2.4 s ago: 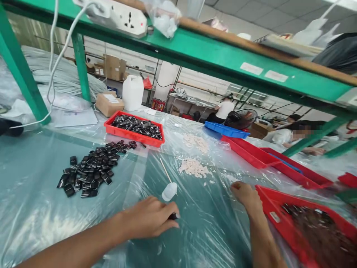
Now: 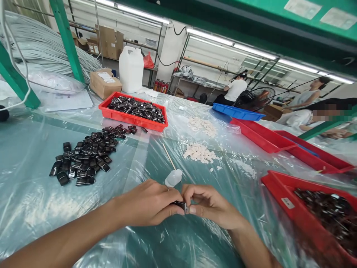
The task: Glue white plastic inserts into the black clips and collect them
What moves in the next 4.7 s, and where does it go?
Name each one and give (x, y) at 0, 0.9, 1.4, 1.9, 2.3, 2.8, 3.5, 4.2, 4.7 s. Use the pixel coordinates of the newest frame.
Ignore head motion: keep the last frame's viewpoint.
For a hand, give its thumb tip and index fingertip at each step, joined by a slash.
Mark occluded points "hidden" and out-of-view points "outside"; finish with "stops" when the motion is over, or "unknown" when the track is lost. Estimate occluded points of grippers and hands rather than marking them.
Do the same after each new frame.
translucent glue squeeze bottle: (173, 178) (173, 178) (173, 178) (173, 178) (173, 178) (173, 178) (173, 178) (181, 175) (186, 175)
black plastic clip: (180, 205) (179, 214) (183, 220) (176, 209) hidden hidden hidden hidden hidden
black plastic clip: hidden hidden hidden hidden hidden hidden hidden (160, 160) (166, 165)
small white plastic insert: (186, 208) (184, 218) (188, 223) (181, 213) hidden hidden hidden hidden hidden
left hand: (180, 210)/(178, 209) (176, 222)/(178, 223) unknown
right hand: (188, 212)/(188, 210) (185, 219)/(185, 219) (191, 240)/(189, 222) (187, 221)/(192, 217) (196, 170)/(203, 181) (188, 170)/(193, 175) (184, 183)/(182, 167) (182, 182)/(183, 172) (187, 181)/(186, 170)

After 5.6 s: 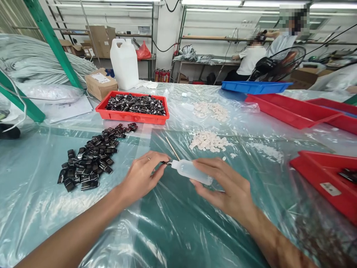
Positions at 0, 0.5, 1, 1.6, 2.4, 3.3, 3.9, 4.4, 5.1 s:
translucent glue squeeze bottle: (192, 171) (194, 172) (195, 173) (200, 165) (195, 169) (196, 173) (198, 174) (197, 174) (177, 172)
left hand: (164, 164)/(170, 162) (165, 166)/(171, 164) (166, 166)/(172, 164) (172, 170)/(170, 161) (167, 168)/(171, 162) (166, 168)/(173, 165) (168, 169)/(174, 167) (168, 169)/(174, 166) (166, 165)/(171, 160)
right hand: (196, 177)/(193, 166) (198, 177)/(193, 168) (198, 178)/(193, 168) (200, 171)/(201, 160) (195, 175)/(195, 163) (199, 177)/(196, 169) (201, 178)/(198, 170) (201, 179)/(196, 169) (182, 180)/(179, 165)

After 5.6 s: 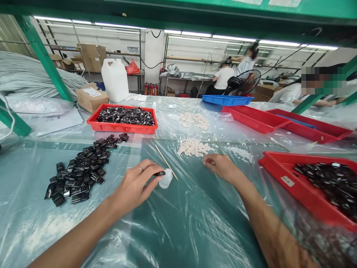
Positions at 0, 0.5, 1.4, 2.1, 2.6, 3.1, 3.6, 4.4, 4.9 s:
black plastic clip: (160, 173) (170, 190) (163, 186) (157, 197) (162, 196) (166, 189) (166, 190) (167, 192) (166, 193)
small white plastic insert: hidden (179, 186) (166, 184) hidden hidden (173, 188) hidden hidden hidden
small white plastic insert: hidden hidden hidden hidden hidden (181, 183) (173, 186) stops
left hand: (158, 178)/(164, 174) (170, 195)/(176, 192) (165, 189)/(169, 191) (163, 199)/(161, 200) (166, 201)/(165, 201) (169, 195)/(172, 190) (169, 195)/(170, 192) (171, 197)/(172, 195) unknown
right hand: (198, 160)/(204, 165) (182, 191)/(180, 189) (204, 161)/(198, 158) (240, 148)/(241, 149) (239, 144)/(239, 146) (183, 186)/(182, 185) (178, 191)/(175, 190) (177, 192)/(175, 190) (175, 194)/(174, 191)

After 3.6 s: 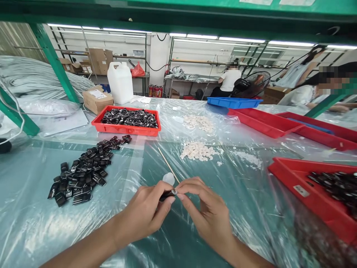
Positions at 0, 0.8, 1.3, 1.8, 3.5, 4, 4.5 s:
translucent glue squeeze bottle: (168, 180) (168, 180) (168, 180) (168, 180) (166, 190) (171, 186) (177, 181)
black plastic clip: hidden hidden hidden hidden hidden (134, 153) (142, 158)
right hand: (181, 197)/(177, 196) (179, 198)/(177, 196) (177, 199)/(175, 197) (176, 206)/(174, 204) (167, 195)/(164, 181) (171, 195)/(168, 179) (175, 187)/(172, 172)

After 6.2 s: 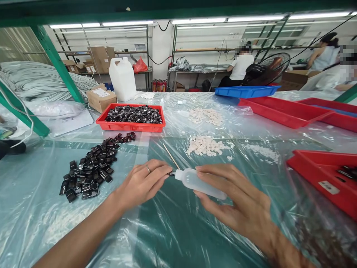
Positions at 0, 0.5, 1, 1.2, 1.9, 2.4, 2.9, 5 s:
translucent glue squeeze bottle: (200, 182) (202, 184) (203, 187) (204, 186) (202, 171) (197, 178) (195, 189) hidden
black plastic clip: (171, 174) (173, 175) (173, 175) (173, 175) (165, 167) (164, 169) (166, 174) (160, 168)
left hand: (163, 175)/(177, 169) (165, 175)/(174, 172) (166, 176)/(174, 173) (166, 176)/(174, 172) (163, 170)/(174, 166) (167, 173)/(170, 167) (163, 173)/(169, 175) (161, 174)/(162, 178)
right hand: (201, 188)/(196, 175) (201, 189)/(197, 180) (202, 190)/(198, 183) (201, 190)/(197, 181) (199, 176)/(199, 163) (194, 186)/(194, 172) (197, 192)/(191, 190) unknown

